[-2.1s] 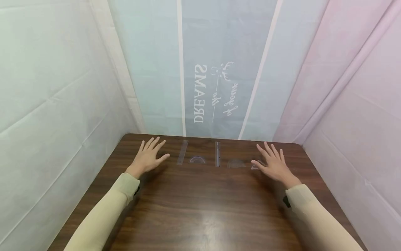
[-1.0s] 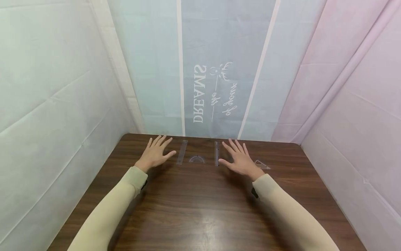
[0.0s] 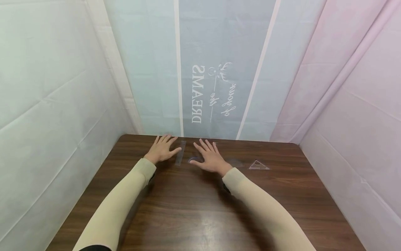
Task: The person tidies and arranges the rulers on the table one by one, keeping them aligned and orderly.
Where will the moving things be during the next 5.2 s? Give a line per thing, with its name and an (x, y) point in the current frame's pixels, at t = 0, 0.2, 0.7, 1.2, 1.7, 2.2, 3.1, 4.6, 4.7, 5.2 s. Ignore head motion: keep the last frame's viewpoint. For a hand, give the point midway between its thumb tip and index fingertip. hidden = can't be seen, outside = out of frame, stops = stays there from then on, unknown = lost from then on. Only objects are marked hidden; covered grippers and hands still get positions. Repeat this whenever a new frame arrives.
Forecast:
clear straight ruler: (180, 153) (180, 153) (180, 153) (180, 153) (180, 153) (180, 153) (182, 153) (179, 160) (179, 161) (178, 170)
left hand: (181, 143) (182, 143) (184, 141) (185, 142) (184, 143) (184, 144) (185, 144) (179, 147) (180, 148) (177, 159)

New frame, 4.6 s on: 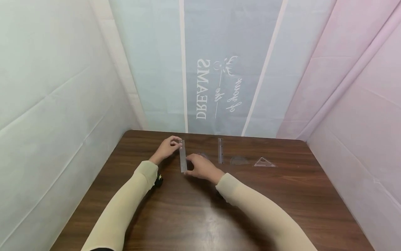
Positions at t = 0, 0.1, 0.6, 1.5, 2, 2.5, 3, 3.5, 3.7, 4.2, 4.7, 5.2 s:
clear straight ruler: (183, 156) (183, 157) (183, 166) (177, 187) (170, 191) (166, 192) (167, 194) (168, 194) (168, 194) (168, 193) (170, 197) (170, 197)
left hand: (184, 143) (184, 144) (182, 156) (177, 176) (170, 180) (169, 181) (169, 182) (170, 182) (169, 181) (170, 179) (174, 174) (191, 163)
right hand: (187, 167) (188, 168) (187, 179) (181, 202) (173, 208) (171, 209) (171, 210) (171, 211) (171, 210) (172, 210) (174, 207) (187, 192)

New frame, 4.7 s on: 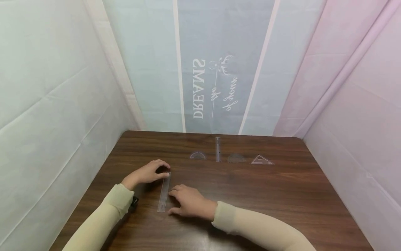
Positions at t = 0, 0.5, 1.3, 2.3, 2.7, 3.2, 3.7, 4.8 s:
left hand: (171, 173) (188, 162) (209, 150) (218, 145) unknown
right hand: (171, 205) (184, 191) (215, 169) (223, 156) stops

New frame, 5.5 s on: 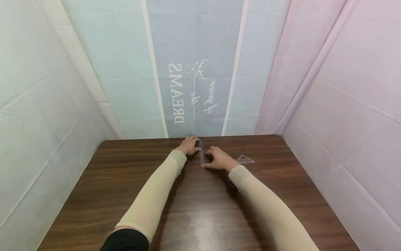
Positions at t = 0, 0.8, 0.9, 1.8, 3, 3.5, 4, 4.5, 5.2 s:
bluish straight ruler: (202, 153) (201, 154) (201, 153) (198, 154) (186, 168) (179, 178) (171, 191) (165, 196) (162, 197)
left hand: (203, 145) (201, 145) (202, 144) (199, 141) (185, 156) (180, 166) (173, 178) (167, 185) (165, 186)
right hand: (206, 160) (206, 164) (206, 163) (204, 165) (193, 180) (186, 192) (178, 205) (171, 212) (168, 214)

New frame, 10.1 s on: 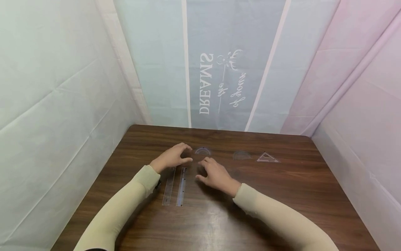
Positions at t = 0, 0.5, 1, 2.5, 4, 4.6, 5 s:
left hand: (194, 156) (201, 150) (204, 150) (205, 152) stops
right hand: (200, 172) (207, 157) stops

